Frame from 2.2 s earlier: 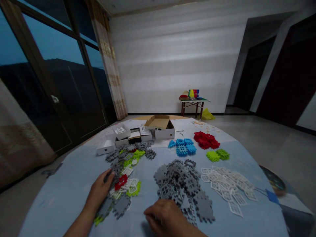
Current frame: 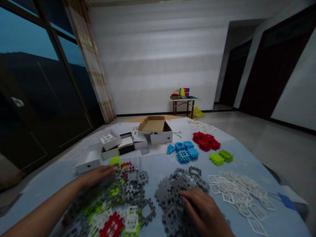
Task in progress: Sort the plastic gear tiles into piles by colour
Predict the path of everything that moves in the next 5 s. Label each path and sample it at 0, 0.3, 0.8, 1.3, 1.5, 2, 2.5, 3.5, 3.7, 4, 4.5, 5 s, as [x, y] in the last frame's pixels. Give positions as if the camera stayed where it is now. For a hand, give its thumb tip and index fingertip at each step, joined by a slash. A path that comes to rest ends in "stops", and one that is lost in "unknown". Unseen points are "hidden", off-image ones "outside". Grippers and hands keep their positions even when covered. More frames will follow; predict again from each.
small grey gear tile: [142, 178] [142, 178] [142, 178] [142, 178] [142, 178] [142, 178] [142, 178] [142, 178] [142, 178] [146, 187] [157, 180] hidden
left hand: [115, 167]/[113, 167] [144, 153]/[143, 148] [143, 171]/[144, 163] [150, 150]/[144, 149] [150, 150]/[144, 147] [122, 172]/[123, 160] [68, 193]/[68, 188] [69, 194]/[72, 189] [70, 193]/[74, 188] [70, 193]/[74, 188] [70, 192]/[74, 188] [68, 195]/[73, 190]
right hand: [186, 202]/[180, 196] [187, 198]/[181, 193] [184, 205]/[178, 201] [186, 200]/[179, 197] [185, 201]/[178, 198] [184, 207]/[178, 202] [165, 227]/[158, 218] [176, 176]/[174, 168] [153, 194]/[150, 181] [150, 194]/[145, 186] [159, 183]/[155, 175] [187, 172]/[184, 163]

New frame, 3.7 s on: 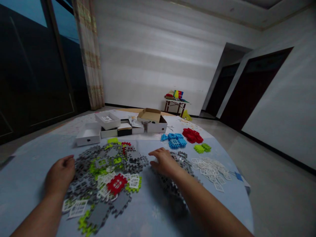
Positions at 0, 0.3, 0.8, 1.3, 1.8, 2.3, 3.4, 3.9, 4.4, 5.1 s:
small grey gear tile: [143, 161] [142, 162] [154, 154] hidden hidden hidden hidden hidden hidden hidden
right hand: [152, 163]/[149, 155] [147, 165]/[142, 160] [158, 154]/[154, 150] [180, 149]/[178, 144] [135, 170]/[134, 156] [132, 168]/[128, 161] [132, 169]/[131, 154] [178, 158]/[178, 147] [187, 155]/[184, 152] [193, 153]/[189, 151]

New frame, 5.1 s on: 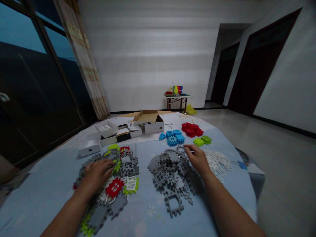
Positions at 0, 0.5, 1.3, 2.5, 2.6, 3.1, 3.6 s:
left hand: [112, 168]/[114, 165] [149, 157]/[148, 150] [124, 171]/[126, 167] unknown

